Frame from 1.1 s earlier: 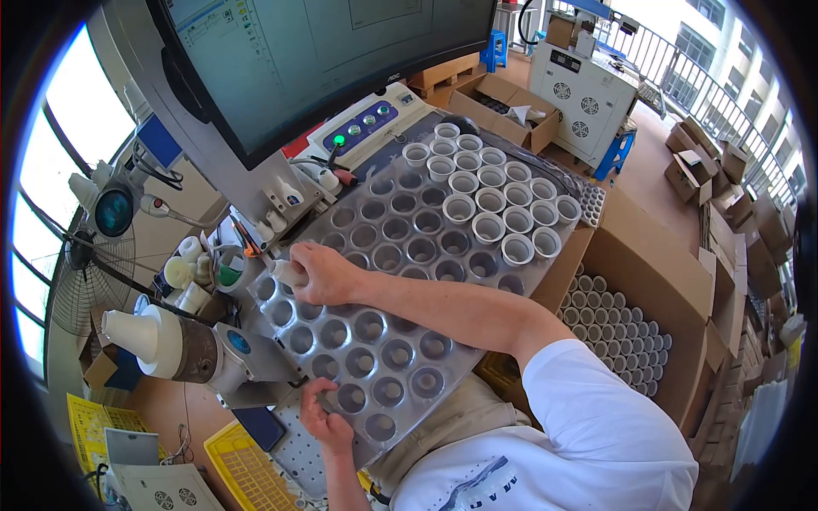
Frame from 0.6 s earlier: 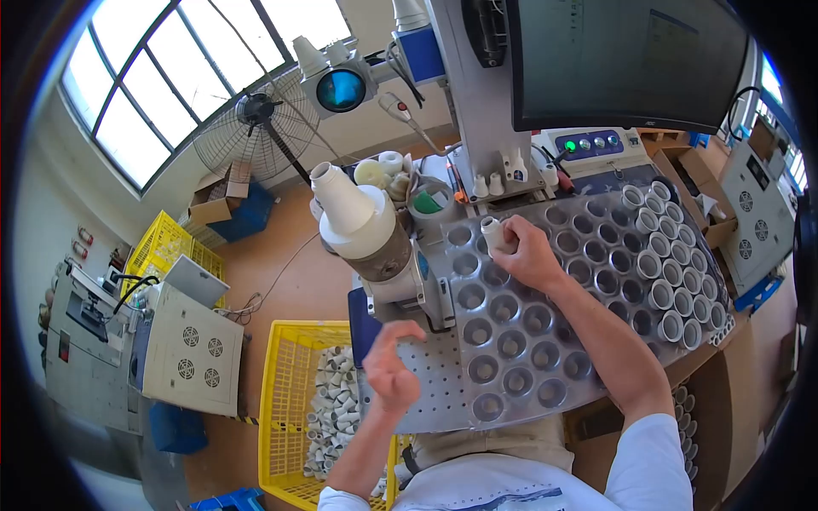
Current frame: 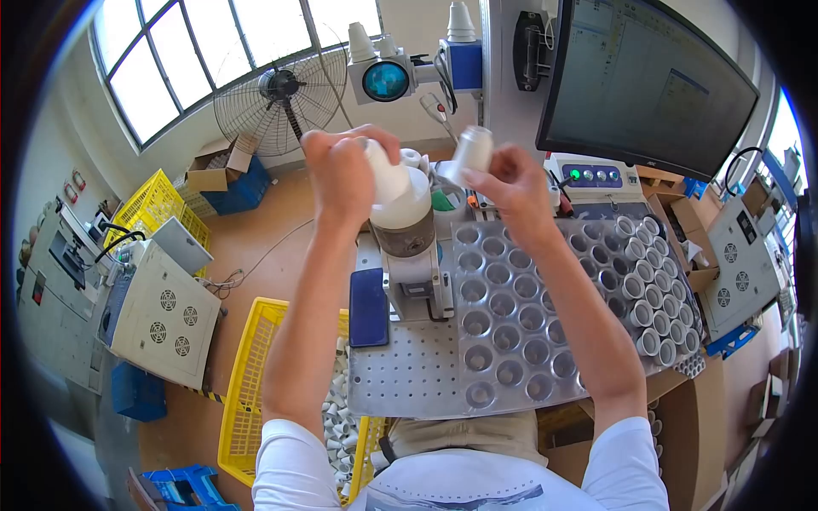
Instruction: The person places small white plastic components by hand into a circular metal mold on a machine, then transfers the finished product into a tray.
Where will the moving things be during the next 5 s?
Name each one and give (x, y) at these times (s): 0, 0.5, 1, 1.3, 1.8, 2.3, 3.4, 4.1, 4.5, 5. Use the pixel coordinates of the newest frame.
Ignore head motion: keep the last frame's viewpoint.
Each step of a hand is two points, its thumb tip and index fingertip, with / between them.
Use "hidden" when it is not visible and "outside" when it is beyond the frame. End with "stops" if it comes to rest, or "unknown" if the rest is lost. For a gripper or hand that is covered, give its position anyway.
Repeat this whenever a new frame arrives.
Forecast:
white plastic cone fitting: (382, 172) (242, 346) hidden hidden hidden hidden hidden hidden hidden hidden
white plastic cone fitting: (470, 156) (389, 169) (389, 169) (389, 169) (389, 169) (389, 169) (345, 199) (251, 348) hidden hidden
white plastic cone fitting: (625, 226) (625, 226) (582, 231) (551, 235) (478, 244) (485, 247) (419, 142) (389, 169) stops
left hand: (359, 157)/(383, 164) (234, 334)/(240, 331) (383, 352)/(391, 334) (443, 361)/(453, 343) (436, 359)/(446, 346) (437, 357)/(446, 345) (317, 186)/(339, 192) (238, 330)/(244, 331) (302, 345)/(314, 334) (413, 382)/(409, 379)
right hand: (470, 178)/(485, 175) (515, 202)/(525, 193) (624, 234)/(619, 220) (590, 226)/(595, 206) (481, 262)/(497, 247) (486, 263)/(501, 251) (423, 167)/(449, 166) (626, 196)/(630, 193) (647, 226)/(647, 207) (645, 214)/(653, 205)

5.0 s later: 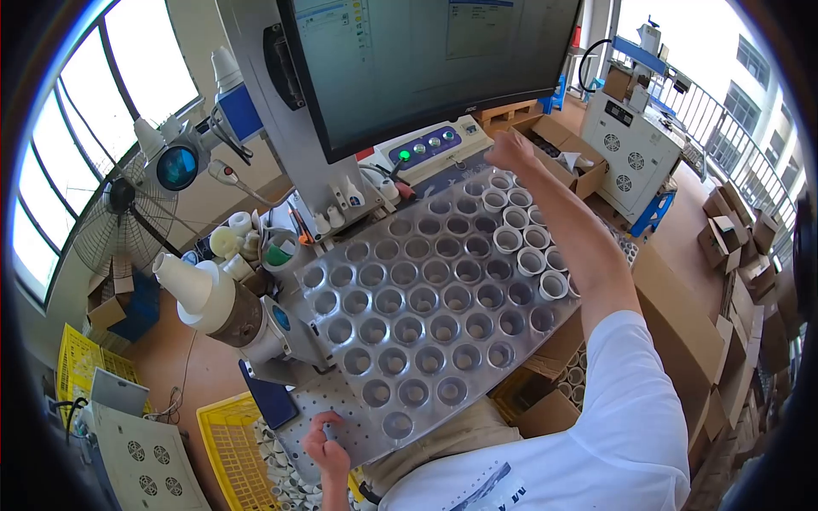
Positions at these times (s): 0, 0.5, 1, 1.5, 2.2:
white plastic cone fitting: (183, 280) (183, 280) (183, 280) (185, 276) (255, 470)
white plastic cone fitting: hidden (327, 258) (331, 269) (292, 222) (181, 274)
left hand: (334, 440)/(329, 439) (332, 438)/(338, 421) (328, 437)/(334, 425) (154, 284)/(171, 266) (200, 458)/(201, 451)
right hand: (489, 160)/(496, 146) (331, 275)/(340, 255) (329, 285)/(341, 269) (279, 247)/(300, 241) (425, 207)/(428, 187)

